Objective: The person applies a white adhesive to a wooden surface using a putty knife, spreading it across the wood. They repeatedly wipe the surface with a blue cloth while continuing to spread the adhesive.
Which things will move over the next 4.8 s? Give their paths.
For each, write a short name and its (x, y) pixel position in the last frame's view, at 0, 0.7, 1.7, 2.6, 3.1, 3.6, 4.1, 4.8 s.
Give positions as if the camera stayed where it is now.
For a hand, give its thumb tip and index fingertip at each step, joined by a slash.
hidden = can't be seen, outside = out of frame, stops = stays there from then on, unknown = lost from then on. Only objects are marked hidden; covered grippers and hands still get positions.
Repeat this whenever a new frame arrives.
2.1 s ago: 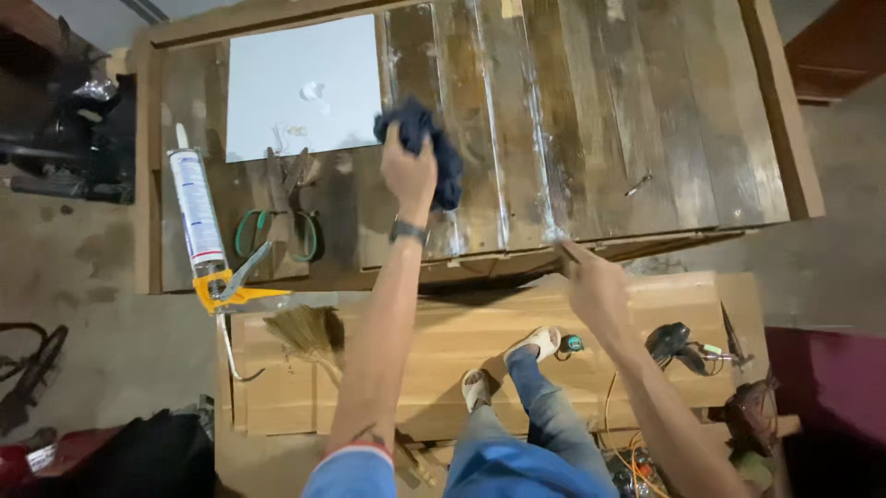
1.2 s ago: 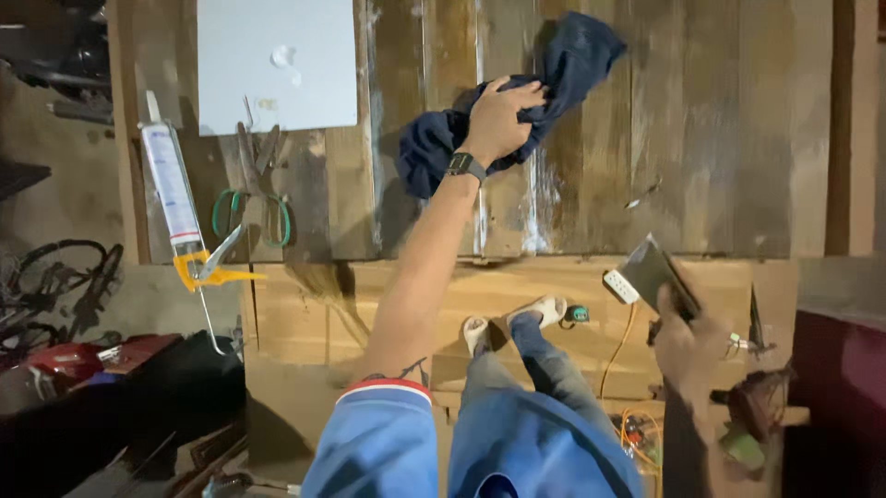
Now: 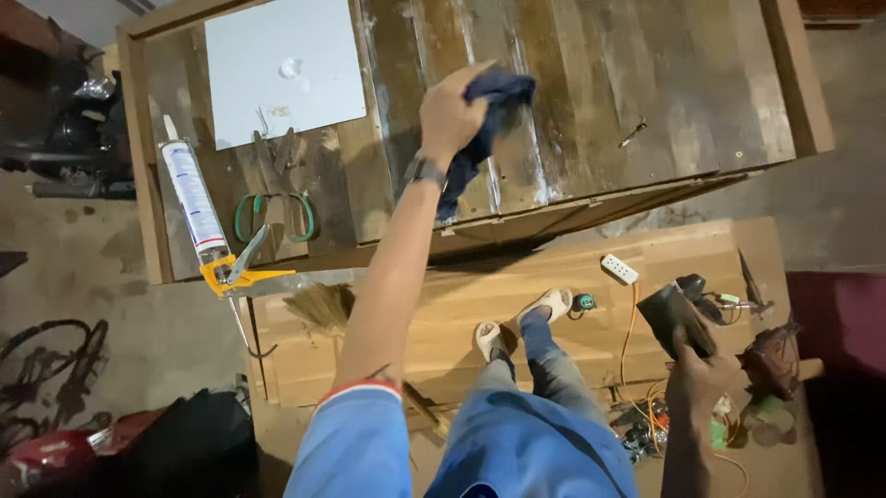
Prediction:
dark blue cloth: (485, 125) (504, 166) (406, 171) (381, 179) stops
flat putty knife: (676, 321) (667, 291) (607, 136) (559, 138) (563, 131) (544, 145) (533, 150) (551, 130)
left hand: (479, 97)/(498, 64) (517, 188)/(542, 163) (370, 174)/(376, 154) (333, 180)/(344, 163) (334, 181)/(344, 162) (338, 181)/(345, 164) stops
right hand: (679, 329)/(678, 317) (669, 293)/(672, 273) (604, 138)/(611, 148) (565, 141)/(552, 140) (574, 137)/(571, 140) (556, 151)/(561, 162) (544, 156)/(546, 163) (558, 128)/(556, 142)

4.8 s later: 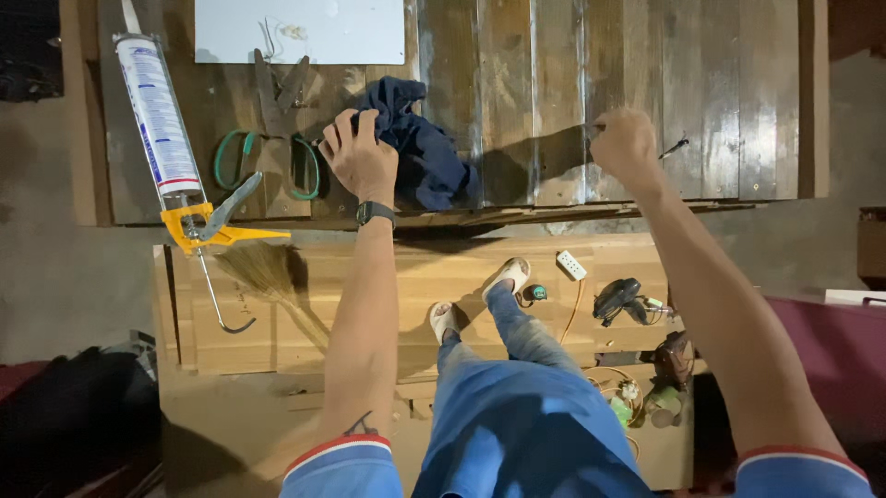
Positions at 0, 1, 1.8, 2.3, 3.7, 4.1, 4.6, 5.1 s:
dark blue cloth: (415, 144) (414, 145) (429, 156) (441, 157) (580, 201) (524, 57) (575, 174) (371, 123)
flat putty knife: (598, 133) (595, 141) (603, 123) (690, 62) (806, 175) (802, 171) (749, 176) (512, 58)
left hand: (361, 133)/(374, 116) (360, 136)/(373, 118) (392, 167)/(394, 143) (469, 171)/(434, 143) (574, 220)/(557, 223) (507, 58)/(495, 47) (583, 188)/(592, 178) (381, 126)/(371, 121)
right hand: (604, 133)/(601, 147) (623, 152)/(588, 129) (611, 126)/(587, 132) (714, 63)/(667, 55) (811, 176)/(818, 150) (810, 179)/(816, 154) (765, 178)/(749, 167) (515, 61)/(506, 48)

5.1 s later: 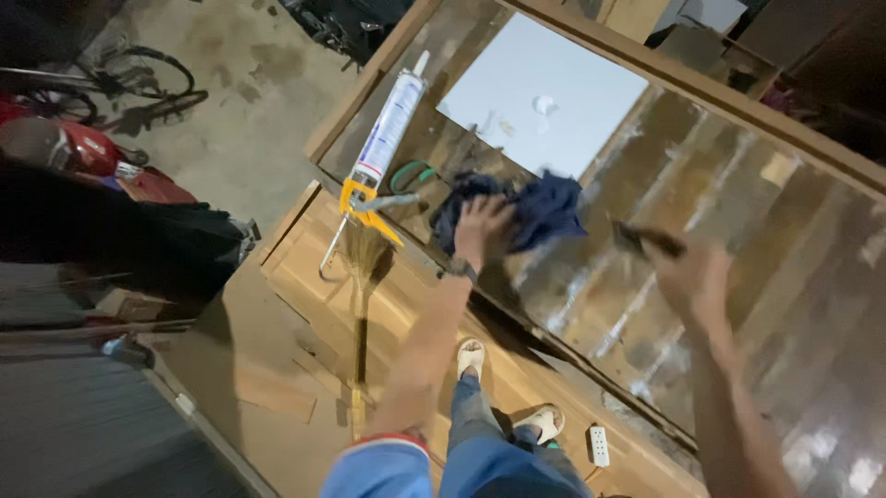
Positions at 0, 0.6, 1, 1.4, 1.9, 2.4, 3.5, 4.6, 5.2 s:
dark blue cloth: (512, 212) (516, 206) (520, 207) (521, 214) (519, 210) (548, 221) (558, 220) (550, 217) (548, 217)
flat putty knife: (642, 241) (556, 104) (555, 106) (588, 130) (878, 355) outside outside (808, 286) (783, 295)
left hand: (518, 219)/(514, 210) (522, 217)/(520, 209) (526, 221)/(526, 210) (525, 226)/(527, 212) (531, 211)/(527, 204) (561, 228)/(556, 218) (568, 225)/(559, 217) (564, 227)/(558, 216) (561, 228)/(558, 215)
right hand: (642, 244)/(642, 231) (569, 104)/(558, 109) (565, 104)/(555, 108) (573, 129)/(578, 129) outside outside outside (834, 281)/(837, 288) (811, 300)/(801, 301)

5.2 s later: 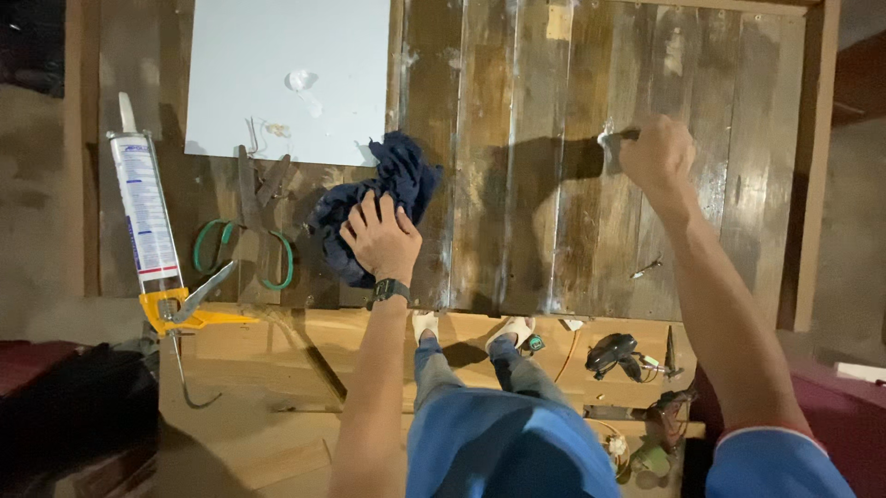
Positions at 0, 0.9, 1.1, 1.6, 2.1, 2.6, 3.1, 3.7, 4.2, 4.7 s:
flat putty knife: (620, 151) (617, 198) (612, 209) (581, 261) (624, 138) (616, 141) (642, 170) (637, 173) (617, 171) (621, 154)
right hand: (643, 143)/(636, 149) (630, 192)/(625, 192) (619, 214)/(623, 209) (589, 270)/(590, 282) (643, 133)/(629, 134) (639, 132)/(639, 147) (655, 163)/(649, 158) (663, 170)/(645, 156) (635, 163)/(627, 163) (636, 153)/(633, 136)

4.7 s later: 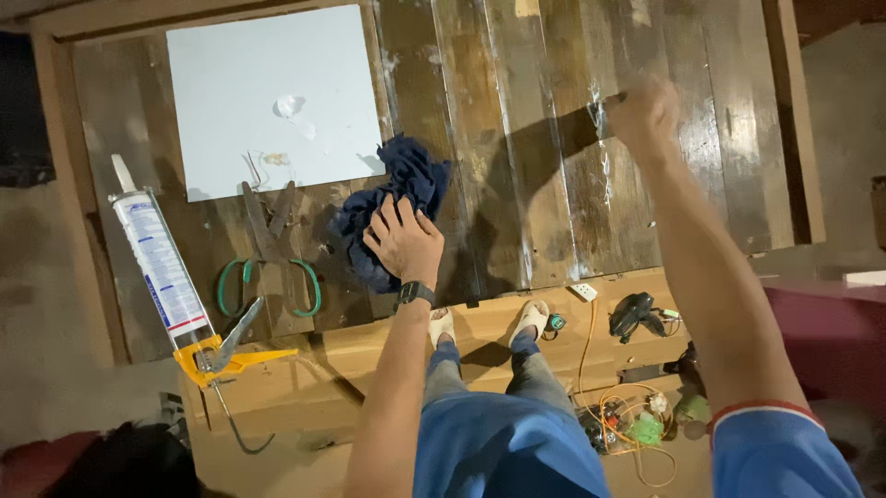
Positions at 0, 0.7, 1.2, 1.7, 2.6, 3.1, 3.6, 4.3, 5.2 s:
flat putty knife: (609, 113) (599, 89) (603, 57) (585, 50) (612, 165) (610, 156) (616, 146) (606, 145) (613, 198)
right hand: (623, 110)/(617, 94) (615, 81)/(608, 85) (617, 47)/(610, 51) (603, 39)/(607, 48) (627, 168)/(621, 177) (617, 160)/(610, 168) (623, 141)/(617, 146) (620, 139)/(611, 139) (626, 193)/(628, 202)

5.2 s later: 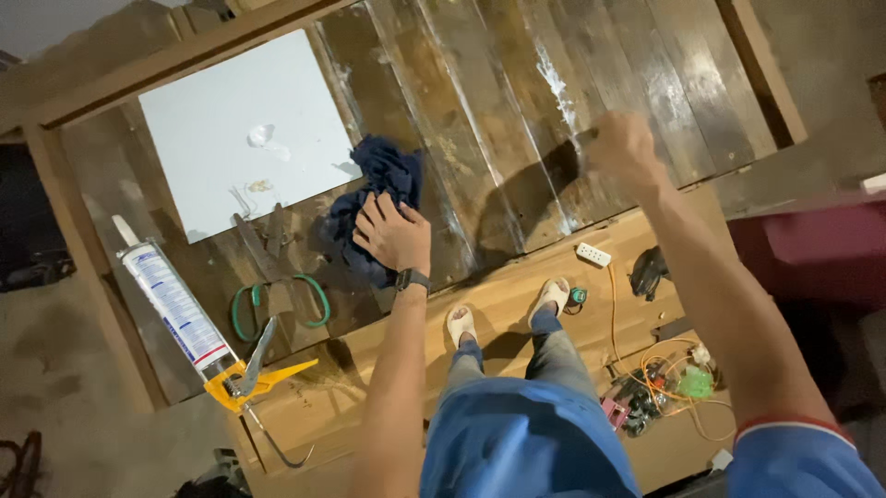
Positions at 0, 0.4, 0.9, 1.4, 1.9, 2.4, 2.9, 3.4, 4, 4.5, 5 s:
dark blue cloth: (378, 205) (379, 203) (379, 207) (377, 207) (379, 206) (387, 198) (458, 69) (504, 51) (523, 104) (537, 156) (551, 194)
flat putty knife: (587, 145) (584, 149) (571, 159) (573, 160) (574, 179) (623, 198) (694, 249) (709, 291) (731, 263) (714, 254) (727, 252)
left hand: (398, 207)/(385, 195) (402, 206)/(387, 196) (401, 207)/(388, 196) (401, 206)/(389, 195) (403, 208)/(389, 196) (382, 203)/(374, 196) (425, 71)/(439, 43) (516, 54)/(535, 30) (529, 107)/(554, 90) (540, 165)/(570, 147) (554, 203)/(582, 187)
right hand: (598, 137)/(602, 145) (594, 142)/(596, 149) (579, 155)/(578, 161) (581, 151)/(583, 163) (588, 179)/(583, 185) (620, 201)/(613, 202) (704, 258)/(693, 243) (716, 296)/(719, 304) (738, 273)/(735, 253) (724, 270)/(714, 240) (738, 254)/(727, 237)

